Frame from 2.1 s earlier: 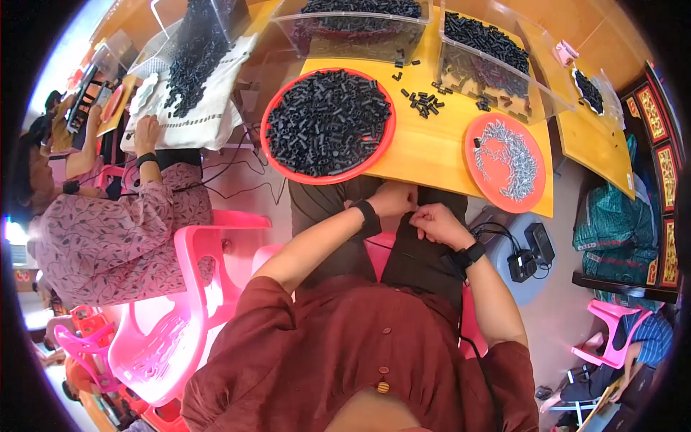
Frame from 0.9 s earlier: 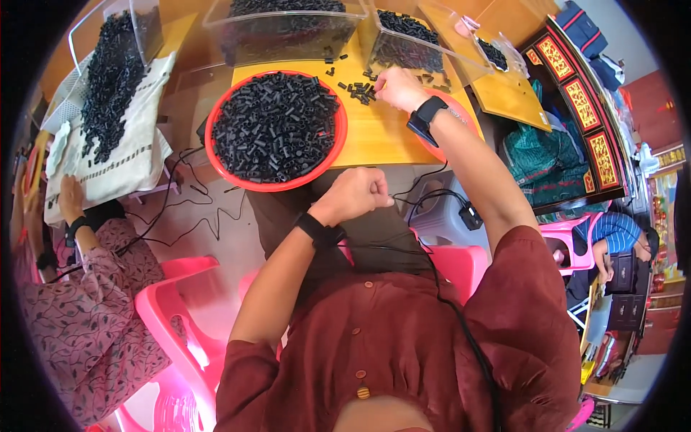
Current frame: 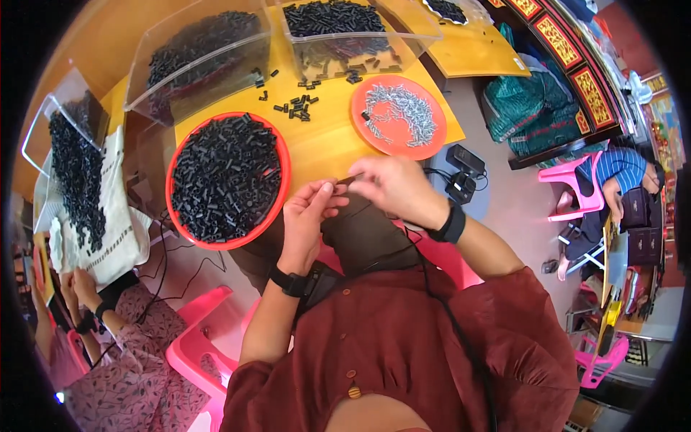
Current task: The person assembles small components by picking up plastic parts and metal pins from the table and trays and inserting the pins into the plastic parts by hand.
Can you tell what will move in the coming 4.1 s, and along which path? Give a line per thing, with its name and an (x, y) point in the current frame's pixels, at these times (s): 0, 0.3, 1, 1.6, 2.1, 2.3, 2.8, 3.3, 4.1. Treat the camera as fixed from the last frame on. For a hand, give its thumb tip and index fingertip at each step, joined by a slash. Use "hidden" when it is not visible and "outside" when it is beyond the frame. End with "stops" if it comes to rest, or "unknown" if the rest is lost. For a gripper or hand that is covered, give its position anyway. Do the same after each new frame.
black plastic sleeve: (345, 181) (329, 192) (331, 195) (332, 195) (330, 192) (329, 191) (326, 190) (326, 192) (334, 195)
small silver metal pin: hidden hidden (399, 114) (343, 189) hidden hidden hidden hidden hidden
small black plastic insert: hidden hidden hidden hidden hidden hidden hidden (310, 168) (331, 184)
right hand: (358, 185)/(360, 176) (408, 122)/(408, 122) (404, 120)/(405, 121) (357, 198)/(353, 187) (339, 195)/(341, 181) (335, 186)/(339, 178) (310, 118)/(310, 112) (316, 170)/(319, 166) (341, 188)/(344, 182)

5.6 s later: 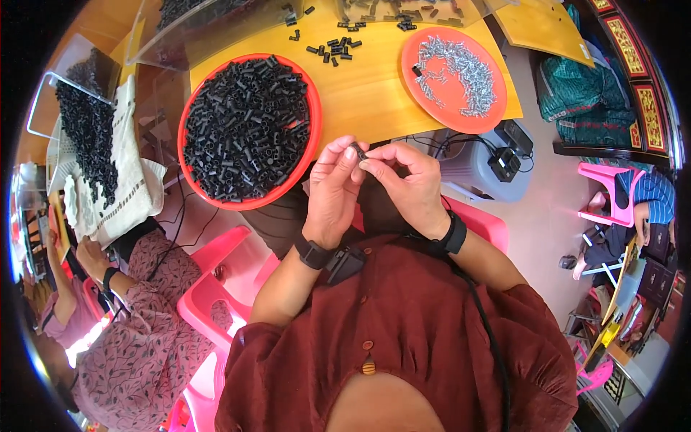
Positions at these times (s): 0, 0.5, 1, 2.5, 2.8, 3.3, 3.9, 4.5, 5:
black plastic sleeve: (357, 150) (380, 160) (395, 173) hidden hidden hidden hidden hidden hidden
left hand: (351, 153)/(350, 139) (371, 155)/(384, 152) (389, 168)/(399, 182) (379, 158)/(398, 173) (374, 156)/(391, 168) (361, 149)/(377, 151) (356, 152)/(366, 146) (354, 151)/(364, 143) (358, 151)/(364, 139)
right hand: (371, 163)/(375, 156) (388, 176)/(385, 149) (397, 189)/(411, 164) (405, 9)/(401, 16) (332, 47)/(337, 43) (324, 55)/(334, 52) (430, 109)/(431, 105) (448, 85)/(449, 81) (406, 145)/(408, 140)

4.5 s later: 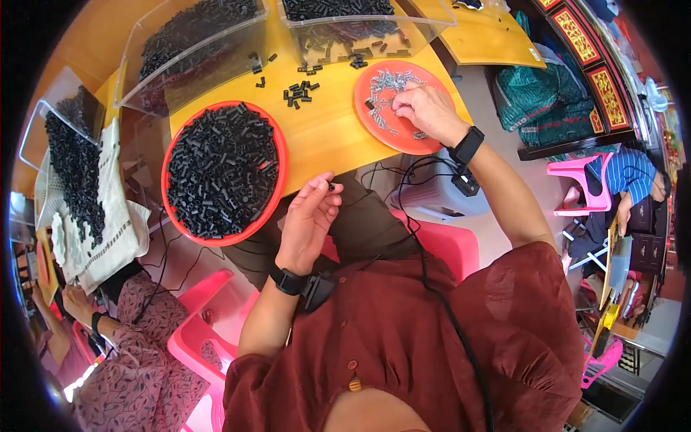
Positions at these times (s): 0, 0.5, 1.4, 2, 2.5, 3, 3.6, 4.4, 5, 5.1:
black plastic sleeve: (330, 186) (330, 181) (324, 178) (320, 175) (320, 175) (315, 174) (322, 181) (329, 184) (343, 190) (346, 192)
small black plastic insert: hidden hidden hidden hidden hidden (318, 145) (325, 183) (337, 187) hidden hidden
left hand: (319, 184)/(329, 176) (323, 183)/(327, 172) (316, 181)/(323, 171) (311, 178)/(319, 167) (311, 178)/(317, 166) (306, 176)/(311, 165) (312, 182)/(314, 168) (324, 186)/(325, 171) (336, 187)/(346, 187) (338, 190)/(349, 195)
right hand: (401, 112)/(402, 109) (364, 171)/(366, 167) (318, 128)/(326, 125) (312, 104)/(315, 103) (301, 102)/(308, 100) (326, 151)/(330, 145) (336, 185)/(337, 178) (341, 189)/(347, 174) (351, 204)/(349, 180) (352, 206)/(351, 181)

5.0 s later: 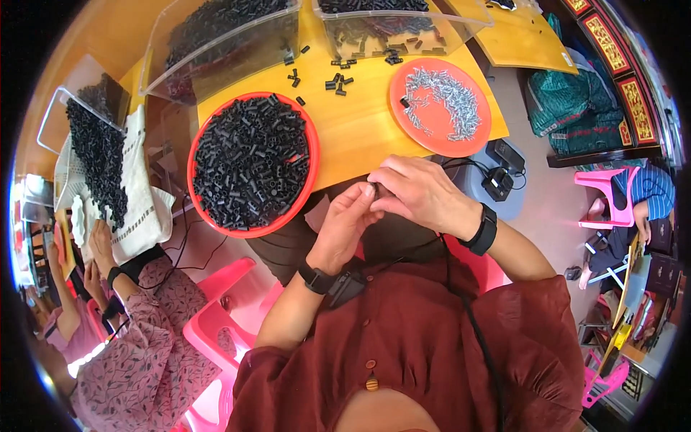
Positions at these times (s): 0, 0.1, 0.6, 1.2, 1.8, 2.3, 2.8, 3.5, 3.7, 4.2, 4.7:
black plastic sleeve: hidden hidden hidden hidden hidden hidden hidden (334, 92) (333, 92) (356, 180) (361, 184)
left hand: (367, 185)/(377, 186) (369, 189)/(380, 194) (376, 196)/(390, 209) (374, 200)/(391, 208) (366, 187)/(390, 203) (361, 184)/(386, 203) (354, 178)/(380, 197) unknown
right hand: (382, 204)/(381, 180) (383, 205)/(383, 181) (385, 218)/(401, 194) (385, 222)/(400, 202) (383, 216)/(398, 202) (382, 46)/(388, 49) (335, 79)/(335, 75) (340, 95)/(343, 88) (339, 94)/(342, 87) (365, 181)/(365, 176) (423, 119)/(425, 115)

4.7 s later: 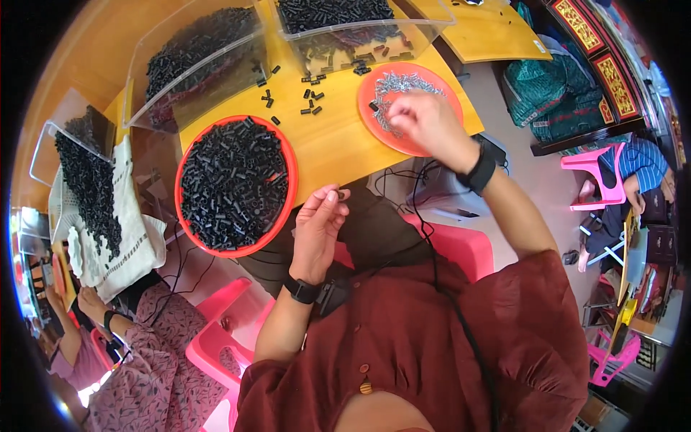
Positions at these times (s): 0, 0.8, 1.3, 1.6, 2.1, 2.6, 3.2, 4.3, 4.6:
small silver metal pin: hidden (385, 135) (344, 187) hidden hidden hidden hidden hidden hidden
left hand: (330, 194)/(336, 187) (327, 192)/(330, 181) (338, 195)/(342, 187) (343, 197)/(343, 187) (348, 198)/(336, 177) (348, 198)/(337, 176) (330, 193)/(333, 183) (322, 192)/(332, 184) (324, 195)/(334, 186)
right hand: (395, 124)/(397, 121) (390, 139)/(394, 137) (358, 186)/(350, 176) (360, 189)/(351, 180) (362, 193)/(340, 183) (360, 201)/(341, 188) (345, 190)/(347, 184) (323, 92)/(324, 94) (323, 94)/(323, 95)

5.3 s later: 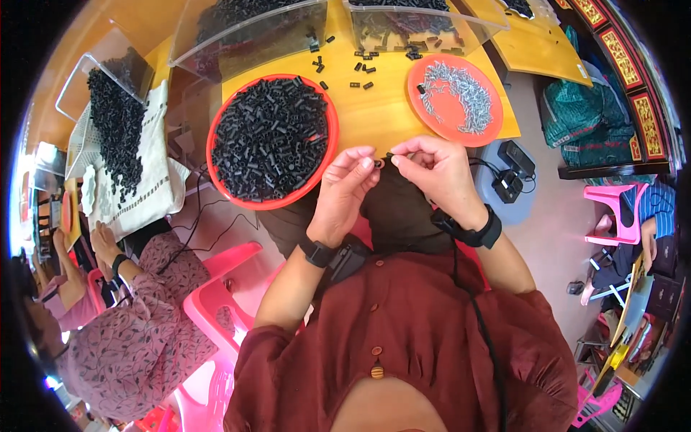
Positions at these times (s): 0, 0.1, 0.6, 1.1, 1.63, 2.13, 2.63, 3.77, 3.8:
black plastic sleeve: (378, 164) (382, 164) (393, 195) (410, 246) (411, 239) (409, 242) (407, 233) hidden hidden
small black plastic insert: (390, 157) (390, 163) (401, 202) (423, 249) (421, 242) (416, 241) (412, 240) hidden hidden
left hand: (365, 161)/(369, 153) (368, 161)/(371, 155) (383, 196)/(388, 177) (397, 240)/(397, 222) (395, 234)/(397, 219) (395, 235)/(395, 222) (387, 226)/(393, 210) (412, 235)/(418, 240) (411, 236)/(418, 240)
right hand: (398, 162)/(397, 157) (399, 170)/(397, 163) (411, 210)/(413, 190) (432, 256)/(455, 233) (425, 248)/(448, 243) (419, 248)/(439, 245) (422, 246)/(443, 238) (413, 254)/(436, 232) (413, 254)/(436, 232)

